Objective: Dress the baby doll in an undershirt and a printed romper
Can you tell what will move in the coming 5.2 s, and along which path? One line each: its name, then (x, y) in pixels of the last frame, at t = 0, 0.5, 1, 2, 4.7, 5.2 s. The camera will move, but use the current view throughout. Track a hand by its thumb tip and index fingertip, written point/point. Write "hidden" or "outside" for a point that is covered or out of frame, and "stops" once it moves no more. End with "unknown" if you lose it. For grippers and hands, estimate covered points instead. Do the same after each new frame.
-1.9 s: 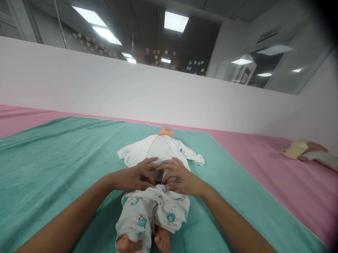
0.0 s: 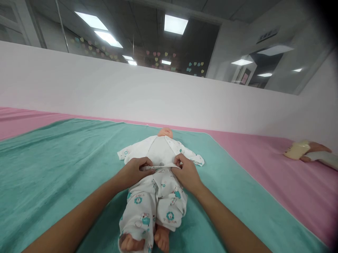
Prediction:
white printed baby pants: (155, 198) (155, 198) (156, 193) (160, 189) (165, 179) (164, 177)
baby doll: (160, 169) (160, 169) (160, 169) (163, 162) (166, 155) (167, 153)
left hand: (154, 170)/(150, 171) (150, 166)/(145, 167) (158, 155)/(153, 159) (159, 153)/(155, 159) (157, 158)/(158, 154) (151, 156)/(153, 150)
right hand: (176, 168)/(177, 166) (176, 167)/(166, 161) (172, 161)/(172, 150) (177, 157)/(172, 153) unknown

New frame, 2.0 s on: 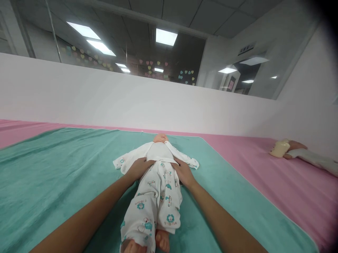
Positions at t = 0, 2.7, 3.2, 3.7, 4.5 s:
white printed baby pants: (157, 195) (162, 185) (162, 182) (162, 191) (161, 187)
baby doll: (160, 168) (164, 161) stops
left hand: (156, 159)/(151, 166) (154, 164)/(154, 160) (147, 163)/(149, 156) unknown

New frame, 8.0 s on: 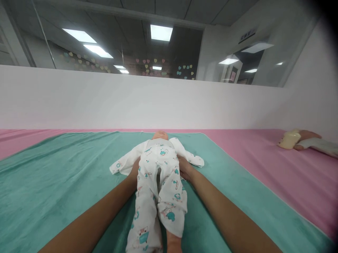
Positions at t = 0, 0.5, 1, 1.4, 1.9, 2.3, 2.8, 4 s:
left hand: (152, 160)/(154, 160) (152, 159)/(152, 156) (149, 159)/(153, 156) (148, 158)/(148, 160) (145, 151)/(143, 156) (144, 154)/(143, 155) (154, 160)/(156, 157) (152, 154)/(157, 154)

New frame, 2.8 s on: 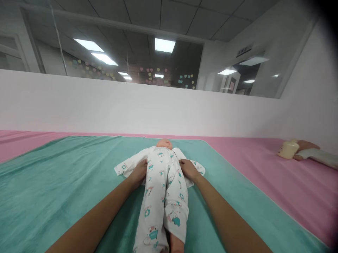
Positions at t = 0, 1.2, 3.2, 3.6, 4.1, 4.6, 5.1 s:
white printed baby pants: (163, 193) (161, 192) (158, 182) (163, 185) (159, 189) (160, 196) (161, 190)
right hand: (179, 164)/(179, 168) (172, 168)/(173, 170) (175, 165)/(174, 161) (175, 231)/(175, 229) (176, 245)/(178, 246) (175, 240)/(176, 232) (175, 229)/(174, 234)

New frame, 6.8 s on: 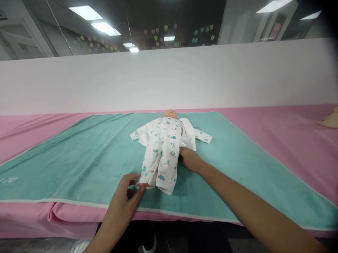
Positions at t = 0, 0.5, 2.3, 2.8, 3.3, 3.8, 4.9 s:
white printed baby pants: (163, 155) (163, 154) (173, 158) (174, 162) stops
white printed long-sleeved baby shirt: (149, 132) (149, 132) (154, 127) (154, 129) (156, 131) (155, 136) (178, 132)
baby doll: (166, 136) (169, 136) (168, 137) (172, 141) stops
left hand: (142, 184)/(141, 176) (143, 179)/(144, 174) (158, 148)/(162, 143) (150, 146)/(154, 150) (149, 151)/(151, 157) (144, 136)/(142, 140) (176, 131)/(179, 133)
right hand: (184, 157)/(172, 154) (177, 160)/(171, 159) unknown

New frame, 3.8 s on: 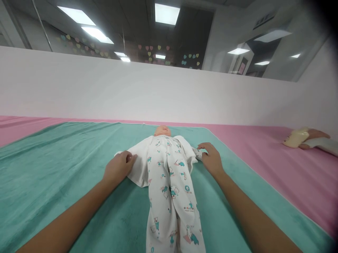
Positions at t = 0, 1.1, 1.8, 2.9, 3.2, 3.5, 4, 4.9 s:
white printed long-sleeved baby shirt: (146, 153) (180, 151) (170, 153) (167, 152) (167, 151) (169, 152) (166, 156) (167, 156)
left hand: (135, 155)/(131, 160) (178, 155)/(181, 157) (168, 145)/(169, 138) (161, 176)/(166, 175) (162, 176)/(160, 182) (157, 167)/(150, 181) (120, 151)/(114, 153) (119, 154)/(116, 155)
right hand: (205, 154)/(198, 150) (194, 150)/(189, 153) (192, 146)/(188, 147) (184, 168)/(173, 160) (186, 165)/(178, 164) (184, 161)/(178, 166) (205, 152)/(210, 161) (209, 146)/(211, 150)

